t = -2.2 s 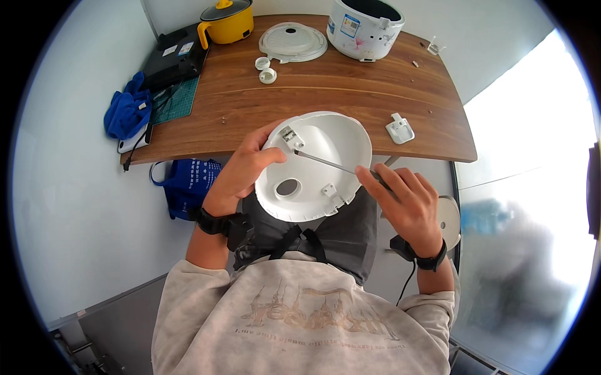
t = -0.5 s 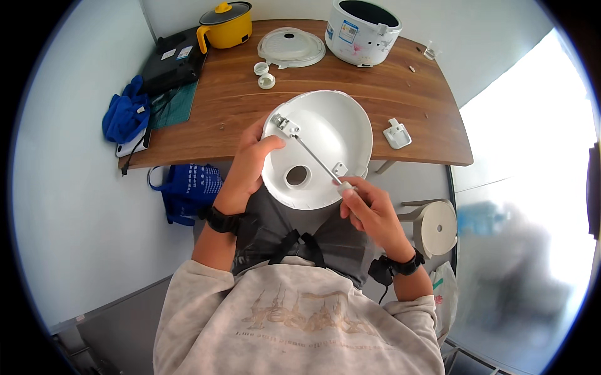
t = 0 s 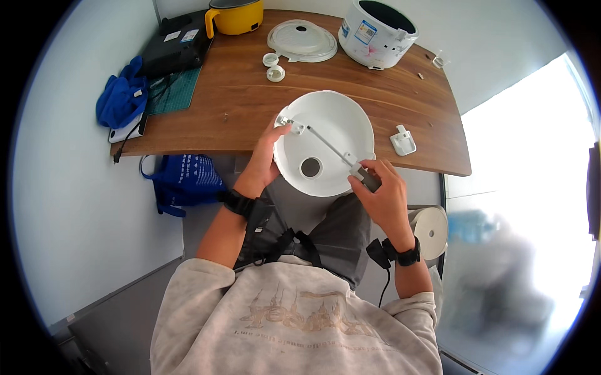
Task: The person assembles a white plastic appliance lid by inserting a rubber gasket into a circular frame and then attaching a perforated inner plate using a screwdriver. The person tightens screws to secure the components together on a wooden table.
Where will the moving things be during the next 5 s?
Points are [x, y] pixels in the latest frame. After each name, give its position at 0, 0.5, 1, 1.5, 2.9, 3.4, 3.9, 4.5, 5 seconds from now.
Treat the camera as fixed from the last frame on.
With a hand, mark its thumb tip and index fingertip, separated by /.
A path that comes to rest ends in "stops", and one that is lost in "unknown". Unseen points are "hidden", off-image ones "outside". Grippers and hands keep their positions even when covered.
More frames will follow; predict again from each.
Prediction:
white plastic lid shell: [325, 142] [325, 134] [324, 134] [325, 133] [325, 241] [318, 255] [335, 243] [325, 221] [318, 207]
gray-handled screwdriver: [355, 169] [345, 160] [345, 156] [343, 154] [342, 274] [348, 280] [366, 268] [344, 261] [336, 246]
left hand: [288, 127]/[295, 115] [280, 119]/[294, 113] [275, 113]/[297, 112] [276, 112]/[299, 111] [287, 242]/[291, 203] [276, 253]/[284, 217] [305, 229]/[315, 208] [293, 208]/[302, 188] [278, 196]/[285, 172]
right hand: [353, 178]/[363, 166] [345, 168]/[352, 155] [347, 161]/[350, 152] [346, 161]/[349, 150] [347, 279]/[334, 272] [346, 289]/[353, 274] [369, 276]/[374, 264] [341, 271]/[349, 255] [336, 254]/[333, 242]

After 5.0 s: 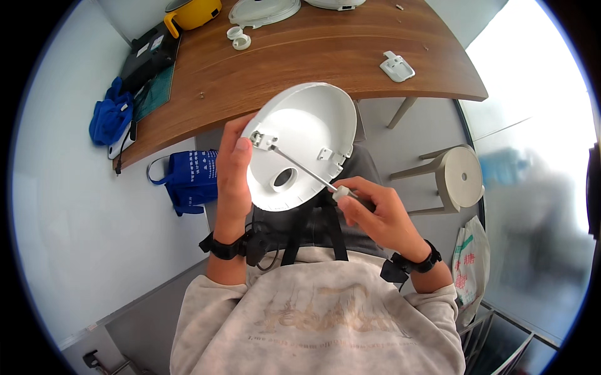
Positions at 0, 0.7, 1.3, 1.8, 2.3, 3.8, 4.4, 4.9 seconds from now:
white plastic lid shell: [300, 146] [303, 150] [304, 149] [306, 155] [308, 161] [282, 90] [275, 74] [298, 54]
gray-handled screwdriver: [340, 193] [349, 176] [345, 178] [348, 176] [354, 177] [378, 177] [374, 181] [368, 185]
right hand: [339, 202]/[336, 190] [350, 190]/[357, 171] [348, 191]/[351, 173] [353, 190]/[356, 171] [369, 187]/[360, 171] [377, 186]/[382, 175] [371, 188]/[375, 180] [366, 191]/[369, 184]

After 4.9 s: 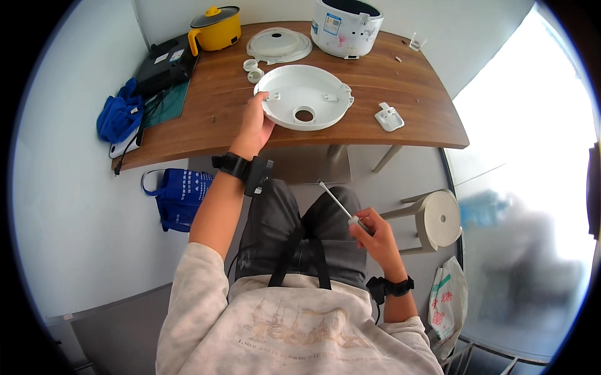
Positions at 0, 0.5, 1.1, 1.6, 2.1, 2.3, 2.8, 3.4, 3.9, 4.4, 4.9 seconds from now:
white plastic lid shell: [303, 97] [312, 92] [309, 88] [198, 74] stops
gray-handled screwdriver: [354, 221] [353, 224] [359, 195] [345, 125] [349, 86] [348, 86] [351, 84] [352, 80] [358, 83] [359, 105] [357, 106]
perforated metal inner plate: [279, 43] [279, 43] [279, 43] [279, 43] [279, 43] [279, 43] [279, 43] [278, 43] [295, 62] [301, 93] [295, 107]
white circular plastic frame: [279, 47] [279, 47] [279, 47] [279, 47] [279, 47] [279, 47] [279, 47] [279, 48] [298, 69] [304, 100] [298, 115]
translucent rubber gasket: hidden hidden hidden hidden hidden hidden [279, 40] [278, 42] [292, 63] [298, 93] [290, 107]
left hand: [267, 91]/[273, 88] [279, 88]/[284, 88] [279, 95]/[284, 99] [180, 93]/[185, 94] [186, 96]/[192, 97] [182, 102]/[184, 103] [260, 63]/[259, 56] [282, 58]/[292, 56] [298, 83]/[306, 82] [300, 122]/[307, 121] [289, 139]/[299, 133]
right hand: [352, 226]/[355, 220] [352, 230]/[354, 225] [363, 198]/[359, 195] [348, 133]/[354, 130] [350, 92]/[356, 94] [350, 94]/[357, 95] [351, 96]/[356, 99] [348, 96]/[352, 99] [351, 91]/[353, 98] [352, 108]/[360, 112] [349, 108]/[360, 105]

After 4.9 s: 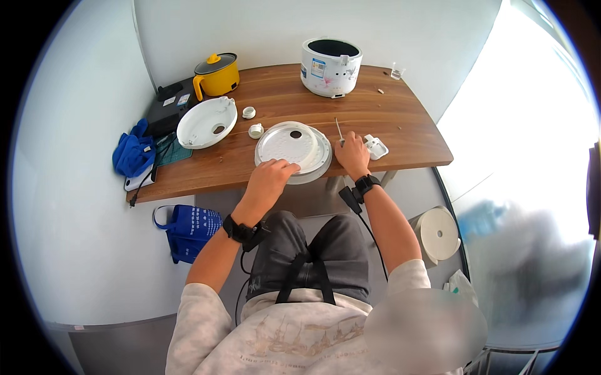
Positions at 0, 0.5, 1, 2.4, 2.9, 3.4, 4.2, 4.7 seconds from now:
perforated metal inner plate: [290, 147] [300, 126] [291, 122] [362, 123] stops
translucent rubber gasket: [286, 147] [290, 119] [249, 99] [238, 229] [259, 213] [272, 158] [293, 154] [296, 168]
left hand: [288, 175]/[295, 169] [283, 132]/[286, 120] [238, 92]/[236, 81] [223, 227]/[224, 228] [239, 207]/[240, 206] [244, 149]/[249, 135] [273, 161]/[272, 153] [265, 158]/[262, 151]
right hand: [338, 143]/[348, 139] [322, 141]/[327, 125] [332, 129]/[328, 120] [392, 134]/[388, 125] [304, 196]/[294, 185] [314, 147]/[314, 141] [332, 149]/[332, 143] [326, 155]/[327, 148]

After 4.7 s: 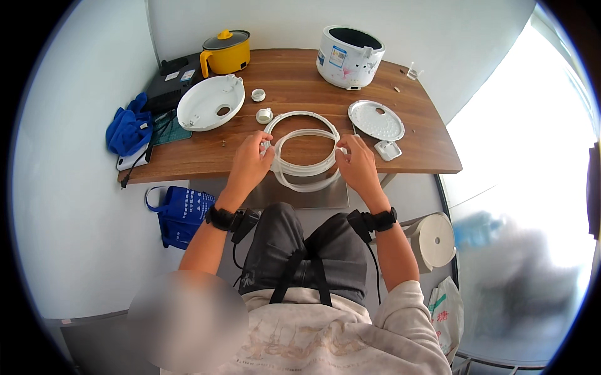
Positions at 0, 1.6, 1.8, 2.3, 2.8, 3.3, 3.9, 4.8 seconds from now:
translucent rubber gasket: [306, 161] [302, 159] [305, 161] [304, 162] [304, 143] stops
left hand: [273, 147]/[270, 139] [282, 167]/[275, 155] [280, 162]/[275, 152] [273, 162]/[267, 147] [277, 133]/[280, 134] [277, 126]/[274, 129] [276, 124]/[270, 125] [279, 115]/[274, 117]
right hand: [339, 151]/[340, 144] [323, 138]/[327, 133] [323, 143]/[326, 140] [327, 146]/[324, 149] [330, 126]/[336, 135] [328, 129]/[329, 131] [330, 123]/[330, 130] [328, 121]/[331, 127]

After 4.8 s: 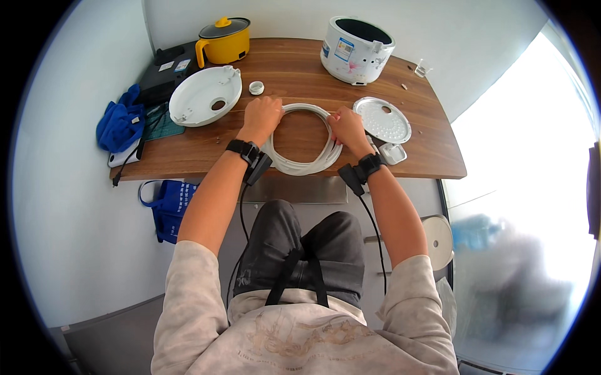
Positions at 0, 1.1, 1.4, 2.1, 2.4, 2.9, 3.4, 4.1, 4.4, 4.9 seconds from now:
translucent rubber gasket: [302, 141] [306, 148] [308, 150] [307, 152] [309, 150] [307, 152] [307, 152] [305, 149] [306, 149] [307, 157]
left hand: [279, 110]/[273, 112] [287, 118]/[281, 117] [288, 119]/[281, 117] [290, 123]/[281, 120] [290, 119]/[281, 118] [286, 123]/[280, 119] [286, 125]/[280, 119] [283, 133]/[280, 125] [284, 139]/[279, 129] [284, 156]/[275, 156]
right hand: [331, 118]/[334, 124] [323, 118]/[334, 121] [323, 117]/[333, 121] [314, 124]/[333, 127] [316, 119]/[334, 120] [308, 119]/[313, 114] [306, 119]/[316, 118] [319, 126]/[315, 122] [316, 130]/[315, 126] [310, 131]/[308, 127]

